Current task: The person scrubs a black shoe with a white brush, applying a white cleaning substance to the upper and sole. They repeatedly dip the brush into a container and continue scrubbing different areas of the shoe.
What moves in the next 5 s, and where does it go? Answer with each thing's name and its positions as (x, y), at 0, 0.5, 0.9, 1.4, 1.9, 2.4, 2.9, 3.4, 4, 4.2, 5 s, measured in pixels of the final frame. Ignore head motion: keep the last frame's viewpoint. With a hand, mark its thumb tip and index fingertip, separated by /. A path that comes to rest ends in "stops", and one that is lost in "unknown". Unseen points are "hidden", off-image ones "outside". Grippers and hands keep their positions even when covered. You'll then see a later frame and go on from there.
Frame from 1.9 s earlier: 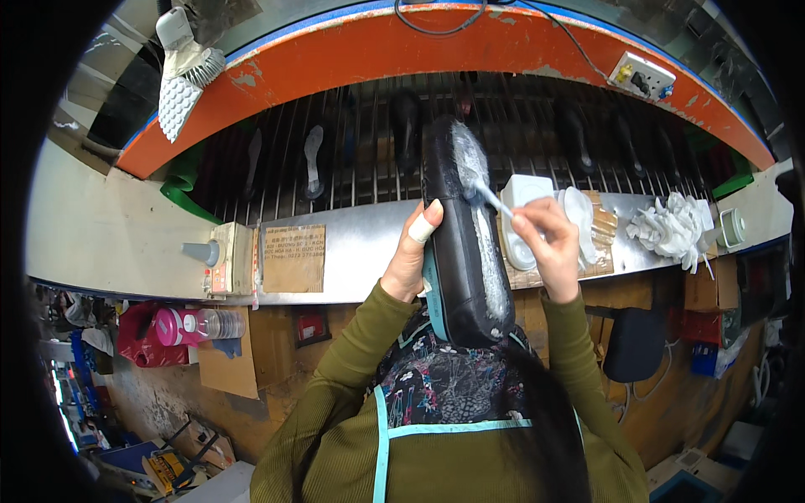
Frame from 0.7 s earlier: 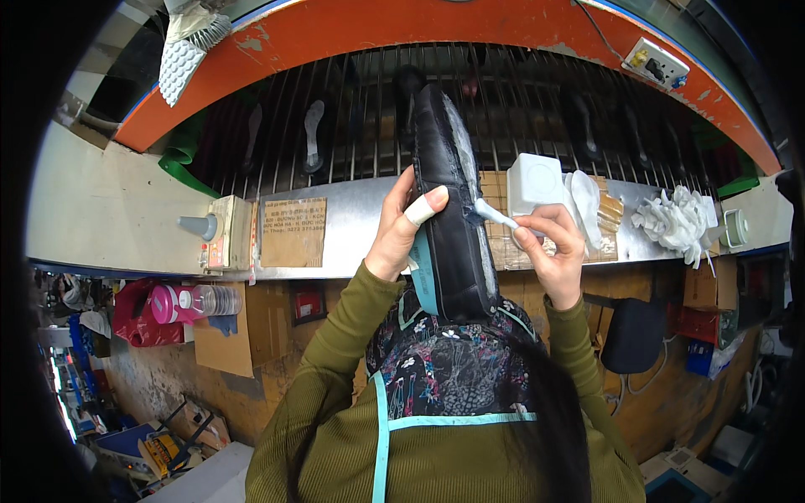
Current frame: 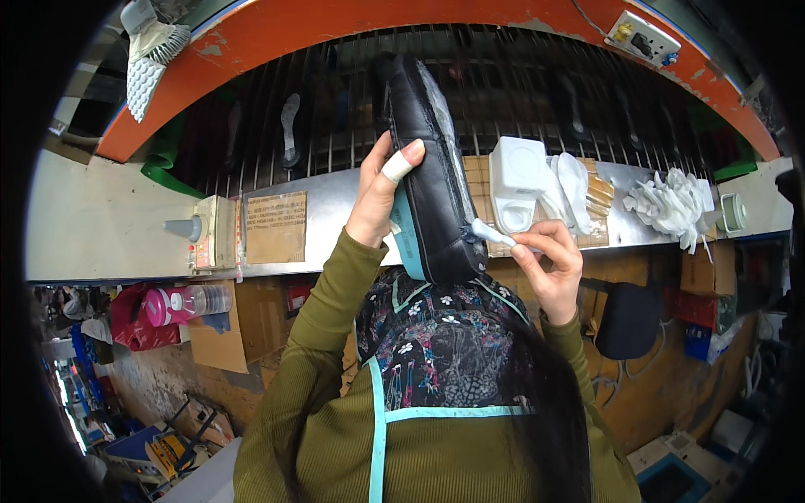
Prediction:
black shoe on teal last: (430, 176) (446, 178) (449, 202) (452, 230) (460, 266) (461, 274) (473, 274) (430, 238) (358, 175) (381, 177) (424, 183)
small white brush: (503, 239) (517, 240) (515, 237) (492, 230) (446, 228) (433, 215) (462, 215) (561, 213) (535, 229) (534, 238) (462, 144)
left hand: (415, 146)/(422, 132) (425, 133)/(442, 141) (430, 144)/(464, 162) (453, 177)/(490, 195) (459, 234)/(499, 265) (479, 234)/(514, 269) (488, 238)/(516, 277) (433, 220)/(471, 254) (373, 176)/(385, 173) (340, 161)/(396, 158) (369, 165)/(431, 153)
right hand: (514, 247)/(515, 235) (526, 249)/(529, 236) (524, 244)/(526, 230) (503, 234)/(502, 218) (463, 228)/(452, 213) (455, 213)/(442, 199) (479, 217)/(470, 203) (571, 221)/(567, 222) (542, 231)/(544, 235) (539, 238)/(536, 245) (487, 158)/(490, 143)

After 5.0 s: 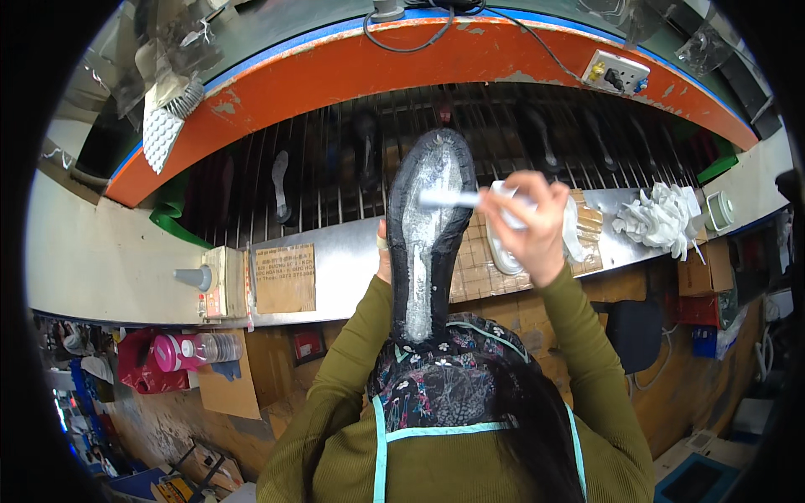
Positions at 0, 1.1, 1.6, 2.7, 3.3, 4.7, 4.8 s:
black shoe on teal last: (428, 233) (398, 229) (394, 231) (471, 145) (470, 123) hidden hidden
small white brush: (463, 199) (439, 241) (526, 274) (537, 284) stops
left hand: (377, 219)/(431, 203) (347, 208)/(397, 198) (344, 219)/(384, 208) (312, 240)/(327, 216) (312, 247)/(313, 232) (405, 267)/(401, 240) (399, 258)/(396, 233)
right hand: (485, 208)/(487, 195) (460, 248)/(460, 239) (531, 279)/(534, 277) (499, 144)/(490, 146) (486, 160)/(473, 147) (541, 172)/(551, 159) (528, 177)/(549, 156)

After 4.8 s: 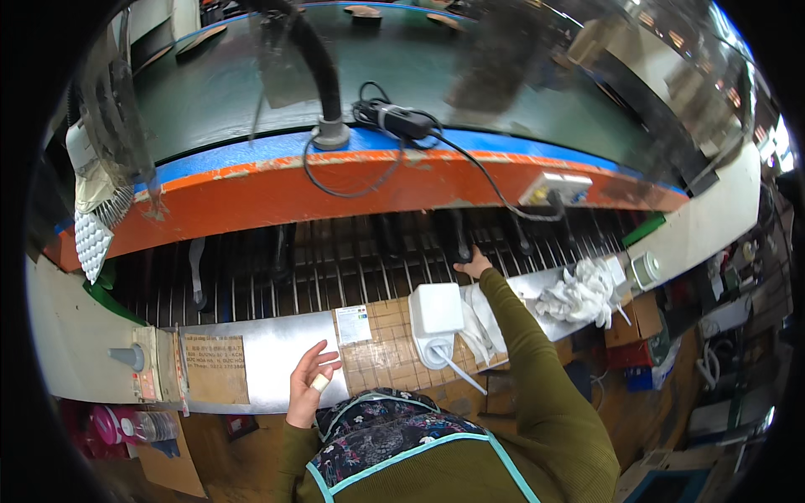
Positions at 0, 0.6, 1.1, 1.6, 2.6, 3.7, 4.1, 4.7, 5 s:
black shoe on teal last: hidden (459, 250) (415, 322) (295, 384) (322, 389) (401, 379) (400, 377) (403, 374) (407, 372)
small white brush: (459, 371) (459, 371) (459, 371) (448, 361) (460, 357) (441, 345) (456, 314) (456, 343) (458, 358)
left hand: (331, 369)/(325, 341) (335, 334)/(331, 309) (383, 372)/(395, 325) (320, 430)/(299, 373) (334, 387)/(286, 366) (393, 385)/(390, 396) (391, 386)/(391, 397) (395, 378)/(396, 382) (398, 370)/(402, 383)
right hand: (452, 266)/(474, 243) (455, 238)/(463, 225) (485, 371)/(489, 290) (448, 369)/(456, 357) (463, 362)/(460, 366) (449, 358)/(453, 342) (464, 318)/(469, 304) (464, 347)/(466, 336) (467, 362)/(467, 350)

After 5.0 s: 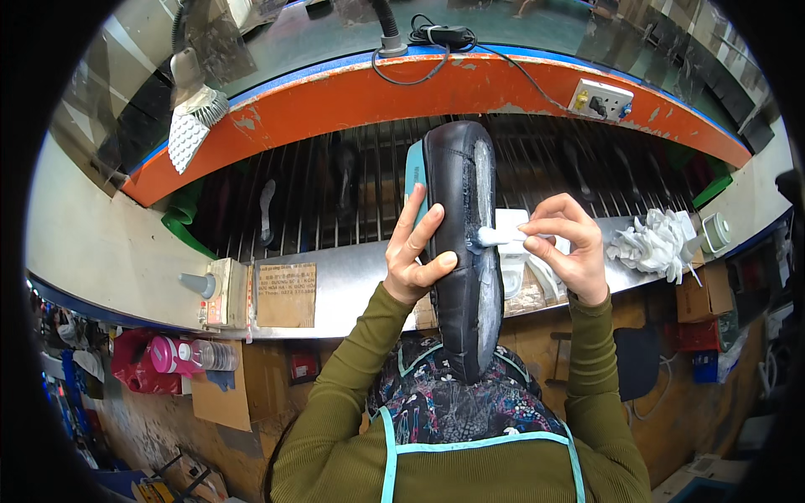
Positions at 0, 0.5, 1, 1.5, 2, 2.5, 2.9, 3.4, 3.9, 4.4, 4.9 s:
black shoe on teal last: (463, 245) (468, 244) (463, 249) (462, 257) (454, 251) (456, 251) (456, 246) (461, 247) (467, 248) (476, 250) (484, 242)
small white brush: (513, 235) (514, 267) (507, 306) (508, 252) (518, 317) (506, 264) (519, 286) (524, 298) (519, 262) (539, 286) (541, 259)
left hand: (456, 252)/(455, 246) (459, 243)/(460, 238) (461, 244)/(455, 233) (464, 253)/(440, 225) (456, 249)/(436, 215) (456, 251)/(445, 218) (448, 242)/(441, 202) unknown
right hand: (523, 244)/(522, 229) (521, 271)/(521, 256) (519, 304)/(518, 288) (519, 276)/(518, 263) (524, 327)/(525, 312) (520, 278)/(521, 265) (525, 292)/(525, 281) (533, 307)/(533, 296) (532, 275)/(531, 263) (546, 296)/(546, 283) (546, 269)/(548, 256)

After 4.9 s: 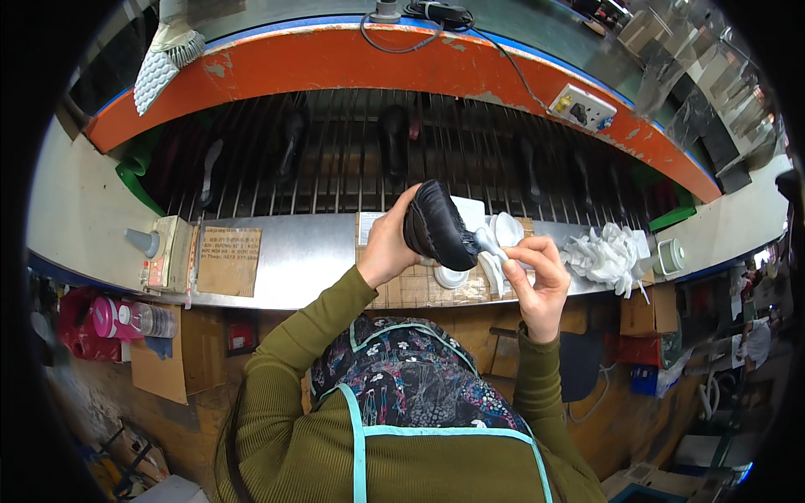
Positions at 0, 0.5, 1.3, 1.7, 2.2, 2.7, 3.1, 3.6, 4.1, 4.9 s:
black shoe on teal last: (439, 226) (447, 237) (410, 269) (317, 238) (324, 240) (423, 225) (418, 234) (411, 230) (414, 232) (419, 234)
small white brush: (498, 251) (483, 220) (478, 261) (472, 277) (474, 288) (492, 233) (462, 200) (478, 151) (477, 193) (472, 217)
left hand: (437, 258)/(424, 186) (452, 305)/(452, 241) (409, 331)/(430, 286) (236, 276)/(296, 203) (264, 213)/(332, 197) (393, 224)/(411, 203) (402, 253)/(411, 213) (395, 249)/(407, 204) (400, 225)/(417, 204) (401, 211)/(418, 204)
right hand: (502, 262)/(505, 249) (487, 228)/(488, 213) (483, 274)/(479, 268) (479, 283)/(480, 282) (480, 290)/(474, 298) (498, 248)/(505, 234) (475, 221)/(479, 206) (487, 163)/(493, 152) (486, 201)/(488, 190) (485, 226)/(487, 215)

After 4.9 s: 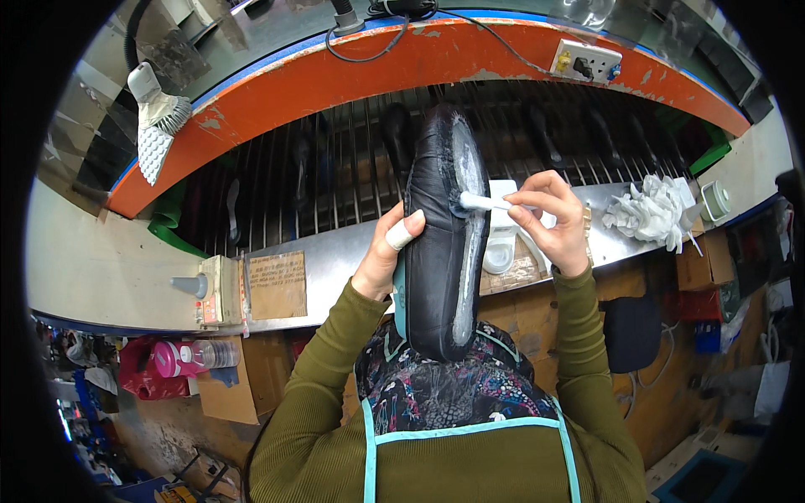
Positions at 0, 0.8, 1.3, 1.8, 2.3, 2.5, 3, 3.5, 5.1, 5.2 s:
black shoe on teal last: (444, 233) (430, 240) (421, 244) (425, 233) (429, 223) (428, 220) (421, 231) (409, 266) (371, 250) (323, 243)
small white brush: (496, 204) (482, 262) (469, 247) (477, 256) (490, 276) (493, 281) (488, 277) (452, 264) (421, 187) (415, 199)
left hand: (419, 215)/(439, 201) (401, 230)/(419, 213) (399, 241)/(412, 225) (406, 228)/(414, 211) (411, 208)/(417, 194) (410, 198)/(416, 188) (399, 195)/(417, 198) (385, 224)/(421, 227) (320, 229)/(368, 217) (276, 237)/(322, 211)
right hand: (511, 210)/(511, 198) (496, 274)/(494, 263) (486, 261)/(489, 250) (493, 265)/(493, 253) (501, 281)/(501, 270) (505, 289)/(505, 278) (498, 284)/(498, 271) (464, 267)/(457, 255) (433, 189)/(433, 182) (435, 204)/(432, 198)

